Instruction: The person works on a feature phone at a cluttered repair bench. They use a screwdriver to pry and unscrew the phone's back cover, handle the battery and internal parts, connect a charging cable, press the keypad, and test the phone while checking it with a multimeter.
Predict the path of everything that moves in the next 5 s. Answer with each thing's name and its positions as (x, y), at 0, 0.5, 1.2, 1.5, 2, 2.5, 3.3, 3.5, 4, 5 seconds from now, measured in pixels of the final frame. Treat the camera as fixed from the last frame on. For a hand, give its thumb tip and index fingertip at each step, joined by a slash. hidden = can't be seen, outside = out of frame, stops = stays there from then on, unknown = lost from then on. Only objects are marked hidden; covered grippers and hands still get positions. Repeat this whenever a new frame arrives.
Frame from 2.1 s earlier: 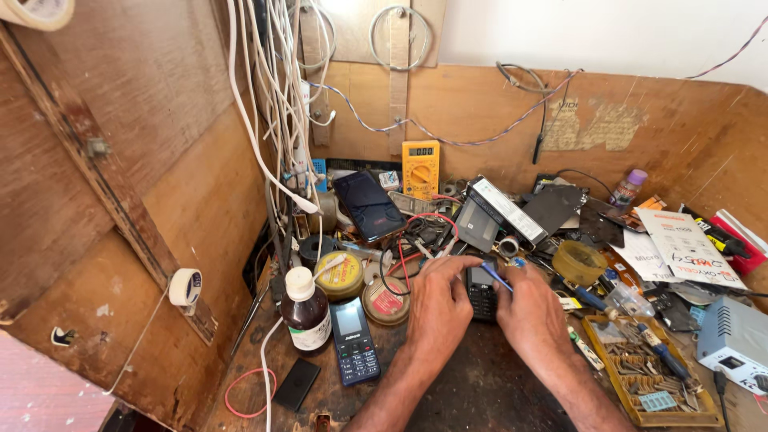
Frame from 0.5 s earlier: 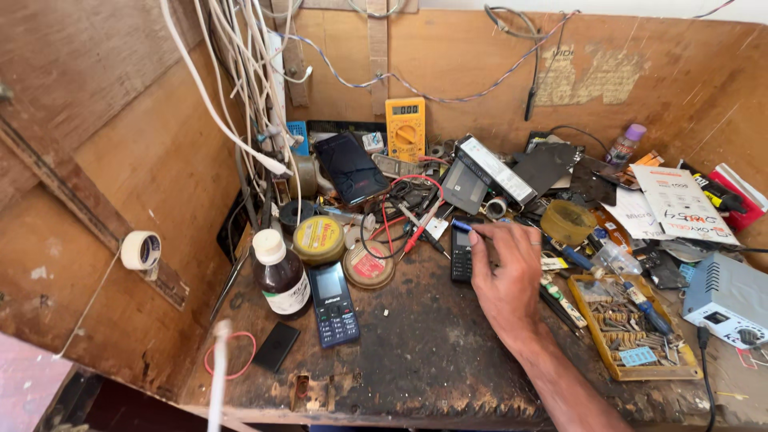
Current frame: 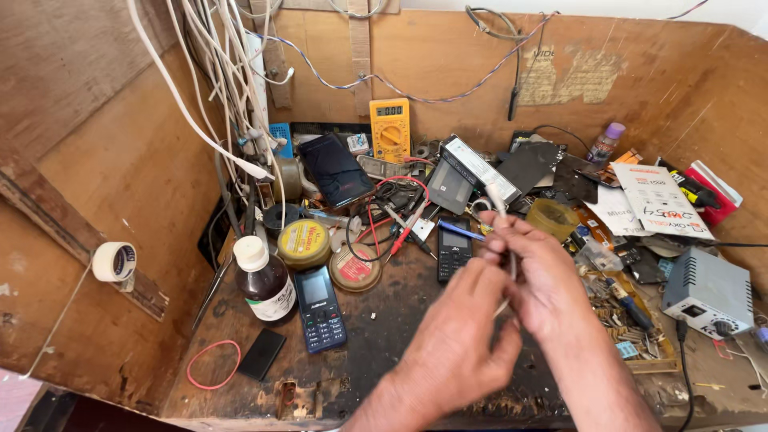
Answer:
black feature phone: (452, 254) (461, 248) (419, 203) (435, 206) (427, 208) stops
white charging cable: (509, 270) (457, 345) (455, 353) (466, 346) (459, 360) (459, 364) (475, 362) stops
left hand: (498, 305)/(495, 286) (473, 263)/(429, 230) (421, 215)/(417, 209) (442, 215)/(418, 185) (434, 216)/(395, 191) (437, 220)/(393, 181) (435, 217)/(395, 190) (435, 221)/(390, 191) (440, 226)/(393, 187) (440, 226)/(391, 180)
right hand: (501, 215)/(480, 217) (520, 226)/(496, 228) (503, 226)/(483, 231) (487, 237)/(483, 229) (464, 248)/(465, 234) (458, 252)/(457, 241) (461, 244)/(453, 248) (460, 248)/(453, 255) (464, 251)/(456, 258) (456, 251)/(460, 242)

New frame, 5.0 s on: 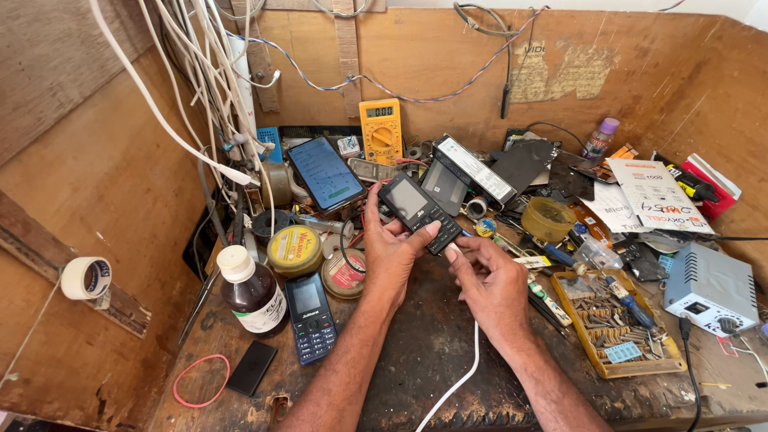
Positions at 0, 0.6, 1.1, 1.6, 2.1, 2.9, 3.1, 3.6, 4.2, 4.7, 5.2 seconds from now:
black feature phone: (420, 212) (434, 221) (435, 222) (435, 223) (427, 218) (418, 210) (426, 205) (427, 197) (428, 191) (411, 145) (385, 193)
white charging cable: (474, 366) (475, 357) (475, 357) (475, 356) (470, 354) (466, 359) (469, 355) (465, 342) (464, 342) (468, 347) (428, 312)
left hand: (434, 229)/(382, 183) (447, 243)/(398, 181) (447, 244)/(399, 182) (447, 244)/(399, 181) (441, 236)/(397, 190) (449, 202)/(402, 198) (451, 198)/(412, 193) (453, 191)/(418, 184) (453, 189)/(424, 181) (436, 155)/(415, 136) (411, 193)/(388, 176)
right hand: (451, 254)/(455, 245) (476, 242)/(463, 245) (474, 243)/(463, 244) (474, 243)/(463, 246) (461, 249)/(453, 262) (446, 260)/(447, 268) (454, 257)/(454, 264) (456, 250)/(453, 256) (456, 246)/(453, 252) (442, 247)/(445, 248) (422, 178)/(422, 167)

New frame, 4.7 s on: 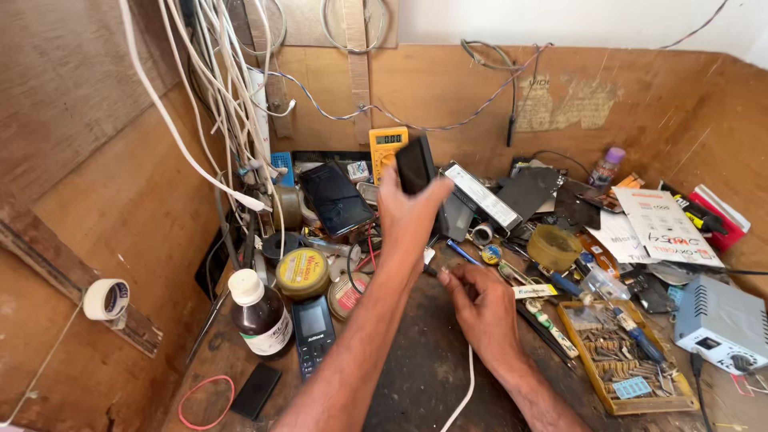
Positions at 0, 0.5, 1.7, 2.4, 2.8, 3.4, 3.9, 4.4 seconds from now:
black feature phone: (419, 174) (392, 218) hidden hidden (414, 229) (428, 243) (438, 245) (420, 236)
white charging cable: (472, 378) (433, 342) stops
small yellow and blue wire spool: (491, 253) (491, 253) (491, 253) (491, 253) (491, 253) (491, 253) (491, 253) (472, 280)
left hand: (442, 184)/(422, 165) (418, 219)/(396, 202) (440, 242)/(414, 208) (450, 246)/(430, 214) (428, 217)/(427, 217) (404, 216)/(440, 224) (413, 216)/(451, 230) (393, 212)/(431, 218)
right hand: (448, 273)/(451, 274) (429, 205)/(429, 194) (360, 229)/(349, 190) (373, 229)/(360, 211) (479, 213)/(476, 201) (503, 248)/(501, 239) (485, 257)/(498, 250) (475, 277)/(477, 267)

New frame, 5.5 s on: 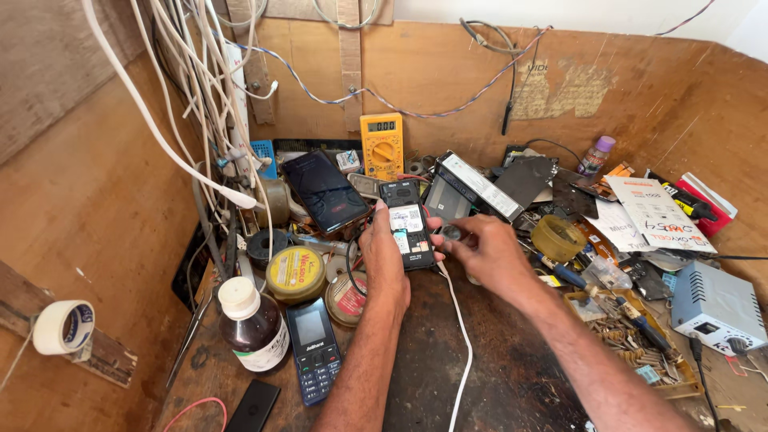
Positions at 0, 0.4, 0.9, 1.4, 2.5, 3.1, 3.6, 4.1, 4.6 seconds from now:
black feature phone: (408, 224) (408, 225) (405, 224) (404, 224) (411, 225) (430, 228) (442, 235) (446, 240) (438, 241)
left hand: (378, 203)/(419, 209) (379, 203)/(420, 211) (376, 202)/(417, 208) (374, 201)/(414, 206) (382, 206)/(417, 208) (405, 207)/(432, 201) (429, 204)/(445, 197) (445, 212)/(453, 204) (433, 209)/(440, 201)
right hand: (449, 245)/(451, 227) (470, 276)/(480, 266) (460, 239)/(457, 220) (451, 242)/(441, 224) (453, 241)/(447, 221) (462, 256)/(469, 251) (484, 248)/(482, 244) (487, 236)/(488, 241) (490, 233)/(486, 243)

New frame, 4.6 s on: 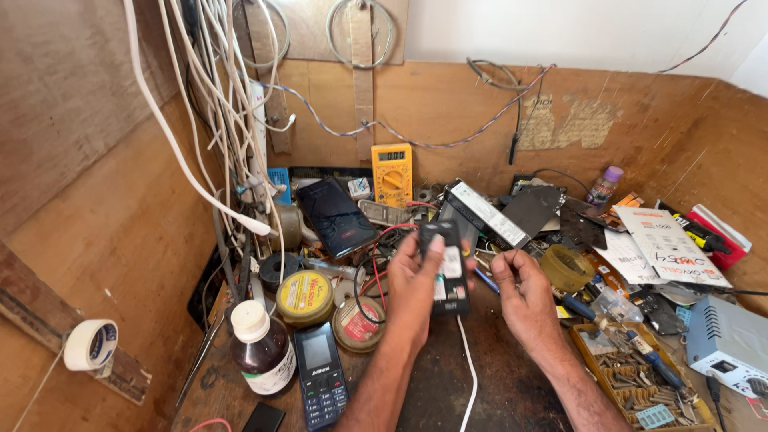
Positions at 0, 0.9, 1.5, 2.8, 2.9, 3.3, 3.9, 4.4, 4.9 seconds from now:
black feature phone: (444, 269) (454, 259) (453, 301) (452, 311) (453, 311) (452, 312) (454, 312) (452, 303) (460, 304)
left hand: (439, 238)/(446, 230) (452, 262)/(453, 232) (445, 266)/(470, 261) (453, 281)/(471, 260) (453, 281)/(470, 261) (454, 281)/(470, 261) (453, 281)/(470, 260) (449, 274)/(465, 252) (455, 271)/(473, 247)
right hand: (496, 262)/(492, 271) (498, 255)/(487, 264) (487, 265)/(484, 270) (478, 258)/(472, 260) (478, 258)/(472, 260) (476, 260)/(472, 260) (477, 259)/(474, 256) (490, 253)/(482, 252) (552, 259)/(544, 259)

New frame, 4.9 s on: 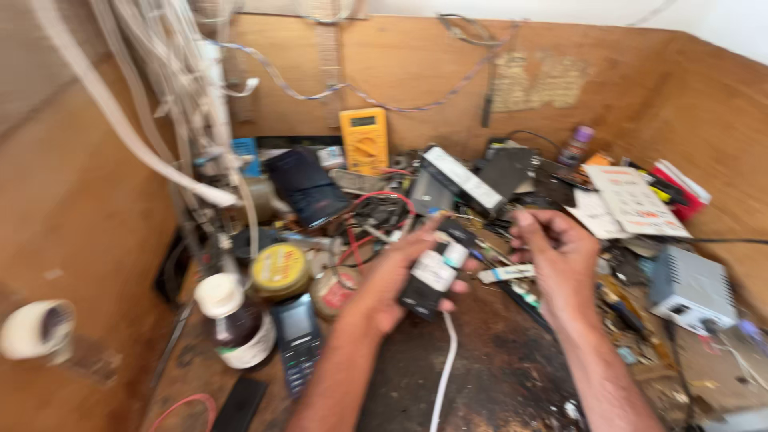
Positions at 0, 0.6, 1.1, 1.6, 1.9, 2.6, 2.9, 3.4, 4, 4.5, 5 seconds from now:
black feature phone: (437, 266) (401, 236) (420, 254) (436, 265) (430, 264) (425, 269) stops
blue screwdriver: (480, 257) (480, 257) (461, 239) (461, 234) (461, 230) (461, 223) (506, 194) (479, 206) (473, 210) (460, 202) (461, 197)
left hand: (431, 234)/(448, 210) (384, 209)/(401, 188) (405, 221)/(421, 199) (422, 231)/(441, 208) (418, 233)/(436, 210) (416, 236)/(431, 220) stops
right hand: (525, 217)/(517, 218) (501, 207)/(497, 204) (474, 246)/(475, 237) (474, 246)/(471, 232) (475, 248)/(474, 233) (476, 233)/(476, 231) (500, 192)/(503, 187) (470, 210)/(500, 179) (464, 213)/(489, 189) (448, 207)/(460, 194) (448, 202)/(464, 191)

